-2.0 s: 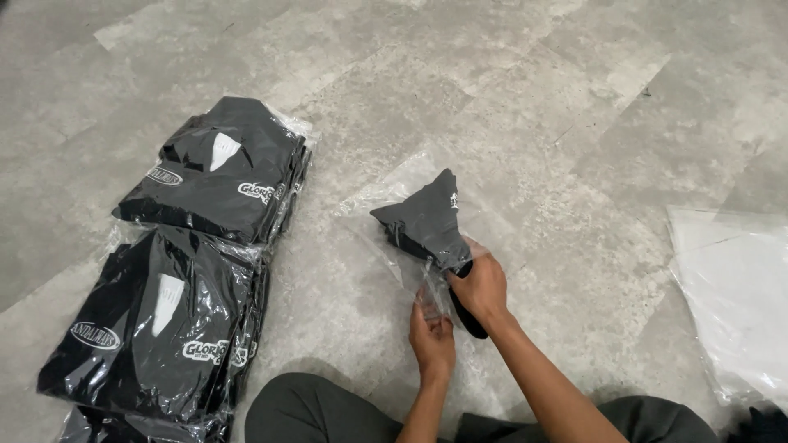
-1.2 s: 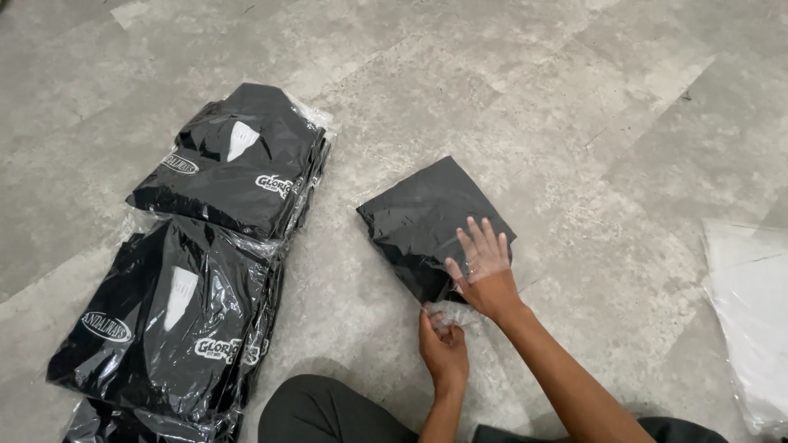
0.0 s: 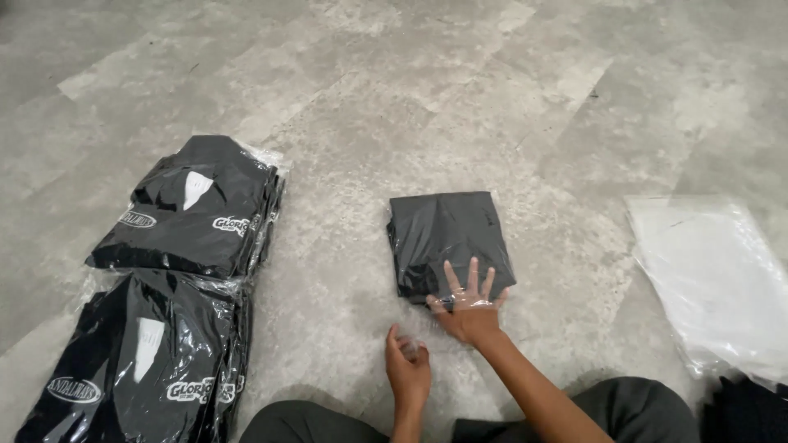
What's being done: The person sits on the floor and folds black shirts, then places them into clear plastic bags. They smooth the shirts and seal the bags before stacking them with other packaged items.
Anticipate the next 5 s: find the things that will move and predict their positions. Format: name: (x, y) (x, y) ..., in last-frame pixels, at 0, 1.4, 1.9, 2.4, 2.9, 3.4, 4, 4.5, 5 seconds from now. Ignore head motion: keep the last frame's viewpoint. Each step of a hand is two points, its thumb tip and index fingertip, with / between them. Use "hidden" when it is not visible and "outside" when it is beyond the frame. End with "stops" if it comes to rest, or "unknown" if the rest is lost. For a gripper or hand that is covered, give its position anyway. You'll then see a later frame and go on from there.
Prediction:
left hand: (420, 341)/(393, 326) (398, 344)/(414, 327) (415, 371)/(416, 336) (411, 355)/(407, 357) (404, 333)/(406, 331) (402, 322)/(404, 320) (400, 315)/(402, 317) (406, 313)/(389, 327) (403, 312)/(388, 321)
right hand: (427, 299)/(447, 263) (519, 324)/(514, 321) (517, 359)/(518, 328) (536, 342)/(541, 343) (530, 320)/(530, 322) (530, 307)/(528, 314) (523, 302)/(525, 309) (519, 301)/(528, 302) (525, 302)/(535, 303)

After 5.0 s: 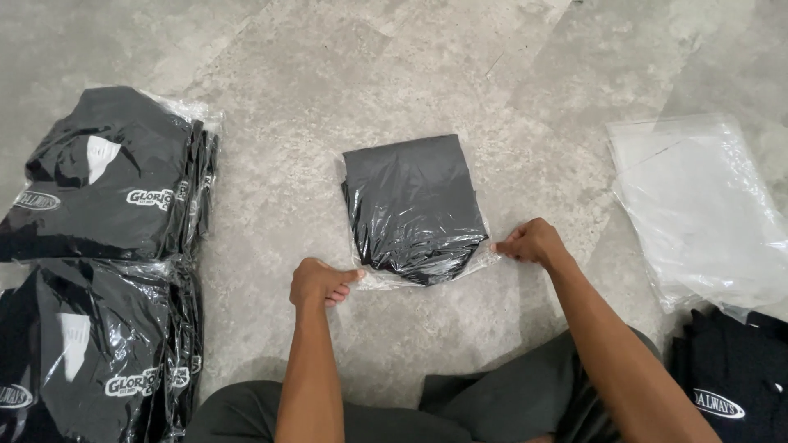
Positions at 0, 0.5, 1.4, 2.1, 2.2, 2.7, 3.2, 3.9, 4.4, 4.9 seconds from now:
left hand: (361, 276)/(347, 285) (362, 272)/(348, 282) (357, 271)/(348, 280) (429, 268)/(418, 216) (427, 264)/(416, 215) (423, 262)/(416, 217) (423, 261)/(419, 216) (422, 259)/(417, 216) (417, 238)/(420, 209) (451, 302)/(448, 262)
right hand: (495, 251)/(506, 251) (495, 249)/(506, 249) (495, 248)/(503, 247) (423, 266)/(415, 218) (422, 265)/(414, 217) (423, 263)/(412, 217) (423, 260)/(414, 216) (422, 259)/(414, 216) (431, 204)/(420, 189) (410, 170)/(402, 134)

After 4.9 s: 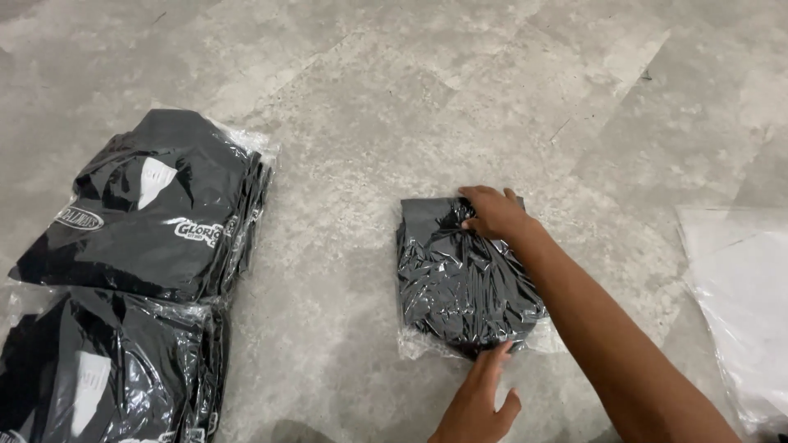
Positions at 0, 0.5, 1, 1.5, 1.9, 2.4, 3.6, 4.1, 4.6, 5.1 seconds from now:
folded black shirt: (468, 273) (468, 292) (487, 342) (483, 339) (474, 353) (480, 360) (472, 355) (427, 364) (162, 419) outside
clear plastic bag: (468, 276) (467, 294) (486, 341) (483, 338) (474, 352) (480, 360) (472, 355) (427, 364) (162, 419) outside
left hand: (514, 393)/(510, 342) (507, 382)/(495, 333) (493, 399)/(493, 364) (444, 354)/(448, 323) (377, 323)/(360, 292) (471, 360)/(467, 321) (416, 345)/(391, 329) (360, 327)/(355, 331) (2, 431)/(23, 406) outside
right hand: (466, 228)/(461, 190) (463, 254)/(467, 229) (517, 391)/(496, 362) (513, 432)/(502, 387) outside/(468, 393) (487, 366)/(505, 320) (530, 351)/(552, 341) (489, 355)/(481, 353) (227, 392)/(252, 384) outside

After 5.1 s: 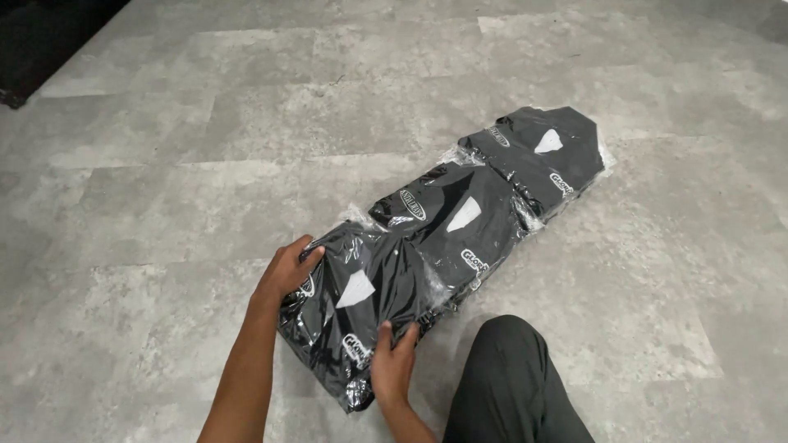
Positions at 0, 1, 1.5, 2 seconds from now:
left hand: (322, 248)/(318, 253) (349, 293)/(345, 255) (355, 305)/(354, 267) (356, 304)/(355, 268)
right hand: (387, 323)/(417, 324) (358, 342)/(369, 306) (352, 339)/(379, 295) (353, 339)/(380, 295)

